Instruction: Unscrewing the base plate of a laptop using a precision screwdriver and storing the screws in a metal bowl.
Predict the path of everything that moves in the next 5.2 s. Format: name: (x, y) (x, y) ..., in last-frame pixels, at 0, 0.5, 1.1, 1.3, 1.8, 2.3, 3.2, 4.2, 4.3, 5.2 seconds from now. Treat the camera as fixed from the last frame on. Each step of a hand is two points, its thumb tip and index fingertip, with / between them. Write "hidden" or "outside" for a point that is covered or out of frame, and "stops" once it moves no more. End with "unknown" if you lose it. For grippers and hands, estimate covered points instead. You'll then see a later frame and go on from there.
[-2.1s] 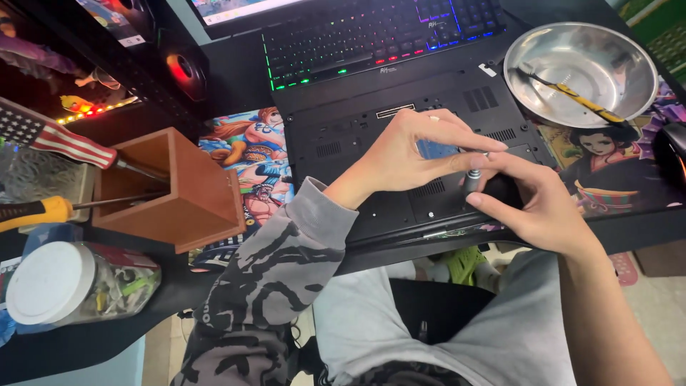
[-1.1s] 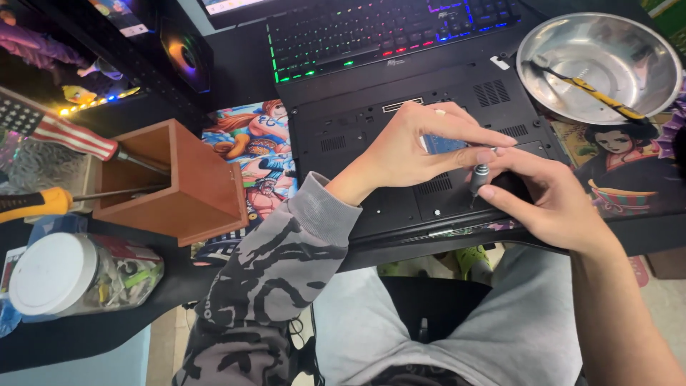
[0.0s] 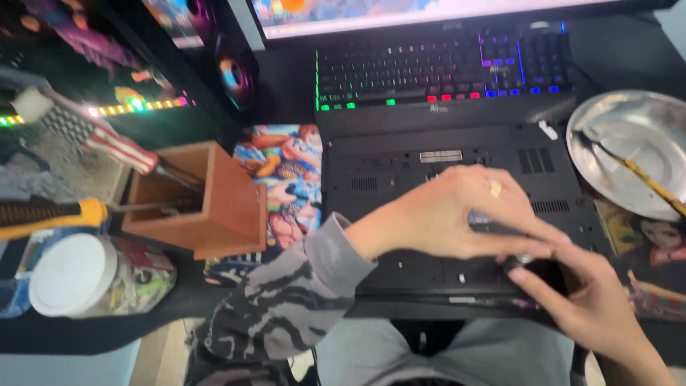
gray precision screwdriver: (520, 258) (527, 272) (517, 251) (519, 253) (516, 252) (517, 253) (477, 223) (427, 195) (425, 193) (420, 192)
left hand: (539, 252)/(561, 244) (545, 263)/(572, 257) (534, 239)/(554, 233) (535, 242)/(554, 237) (535, 237)/(553, 232) (533, 240)/(549, 233) (497, 204)/(510, 196) (447, 165)/(458, 165) (445, 167)/(455, 166) (438, 167)/(449, 165)
right hand: (514, 275)/(509, 255) (518, 290)/(516, 265) (522, 270)/(506, 241) (544, 262)/(531, 233) (527, 269)/(525, 237) (530, 269)/(528, 226) (467, 263)/(486, 257) outside unknown

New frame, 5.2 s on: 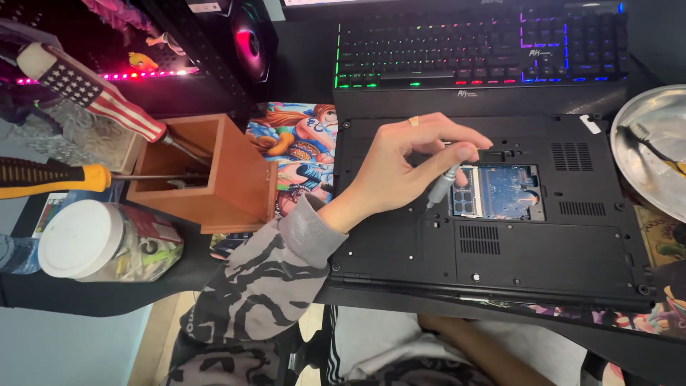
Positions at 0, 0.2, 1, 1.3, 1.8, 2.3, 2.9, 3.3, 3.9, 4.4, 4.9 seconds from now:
gray precision screwdriver: (446, 178) (447, 175) (450, 158) (445, 163) (445, 169) stops
left hand: (470, 151)/(483, 150) (468, 148)/(481, 144) (461, 143)/(474, 132) (461, 140)/(474, 133) (457, 144)/(472, 142) (456, 144)/(471, 144) (455, 146)/(469, 150) stops

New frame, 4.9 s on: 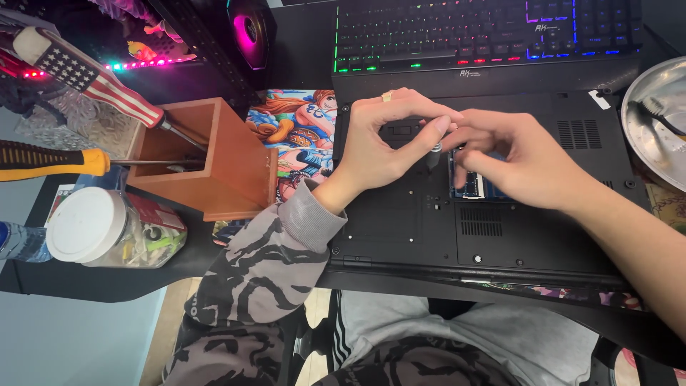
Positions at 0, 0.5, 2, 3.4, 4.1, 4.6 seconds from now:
right hand: (467, 155)/(438, 145) (455, 154)/(436, 137) (436, 167)/(441, 146) stops

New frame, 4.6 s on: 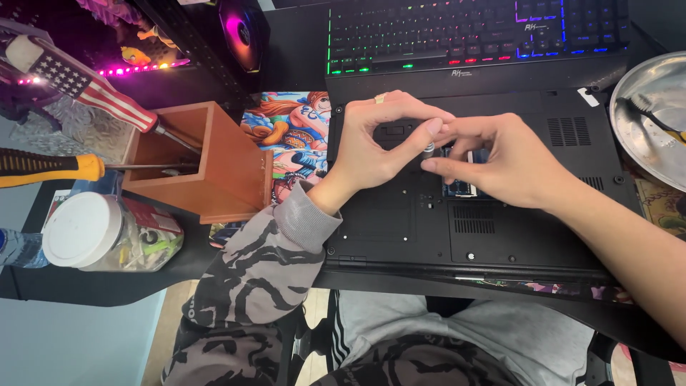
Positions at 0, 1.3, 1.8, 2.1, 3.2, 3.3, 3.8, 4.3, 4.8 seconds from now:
gray precision screwdriver: (430, 148) (429, 149) (431, 150) (430, 150) (432, 162) stops
left hand: (438, 121)/(448, 120) (439, 123)/(448, 123) (443, 127)/(450, 125) (442, 125)/(449, 125) (444, 137)/(451, 134) (444, 138)/(450, 135) (444, 143)/(451, 141) (442, 144)/(449, 145) (441, 140)/(446, 143)
right hand: (427, 169)/(426, 152) (425, 170)/(427, 156) (426, 170)/(428, 152) (425, 170)/(423, 147) (430, 187)/(430, 180) (430, 188)/(429, 179) (427, 191)/(435, 180) (429, 187)/(444, 173) (432, 187)/(429, 153)

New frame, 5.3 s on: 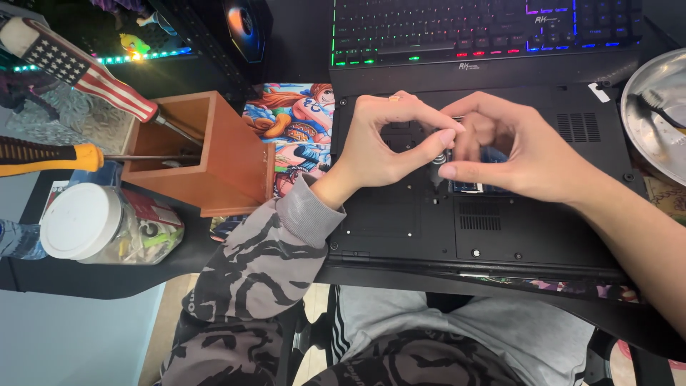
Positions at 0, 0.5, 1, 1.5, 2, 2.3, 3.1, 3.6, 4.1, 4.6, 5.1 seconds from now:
gray precision screwdriver: (438, 160) (439, 158) (439, 158) (427, 156) (422, 157) (423, 157) (437, 156) (441, 157) stops
left hand: (452, 133)/(455, 134) (451, 130)/(456, 133) (452, 132)/(456, 132) (445, 118)/(451, 119) (442, 124)/(446, 128) (441, 124)/(446, 128) (446, 127)/(452, 129) (454, 132)/(458, 131) (449, 134)/(454, 137) stops
right hand: (442, 177)/(433, 132) (441, 181)/(429, 142) (440, 178)/(434, 147) (427, 170)/(421, 167) (426, 168)/(416, 162) (425, 169)/(417, 162) (432, 179)/(441, 165) (434, 177)/(447, 159) (434, 178)/(444, 157) (439, 178)/(429, 138) (440, 169)/(430, 136)

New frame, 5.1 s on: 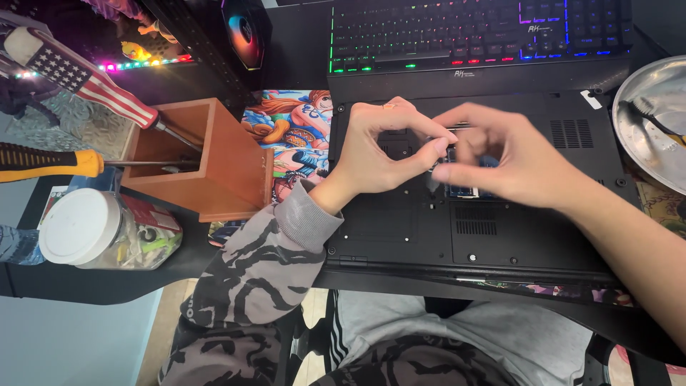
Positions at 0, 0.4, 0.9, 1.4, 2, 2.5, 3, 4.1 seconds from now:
gray precision screwdriver: (437, 166) (433, 169) (432, 167) (425, 97) (407, 109) (410, 111) (409, 115) (408, 116)
left hand: (445, 139)/(447, 143) (444, 139)/(447, 143) (443, 137)/(447, 140) (426, 94)/(436, 59) (408, 107)/(413, 91) (411, 111)/(416, 95) (416, 114)/(421, 98) (415, 105)/(421, 82)
right hand: (436, 176)/(426, 143) (439, 167)/(425, 136) (428, 193)/(429, 166) (419, 132)/(427, 125) (405, 129)/(398, 123) (406, 132)/(403, 134) (401, 143)/(400, 122) (397, 152)/(401, 135)

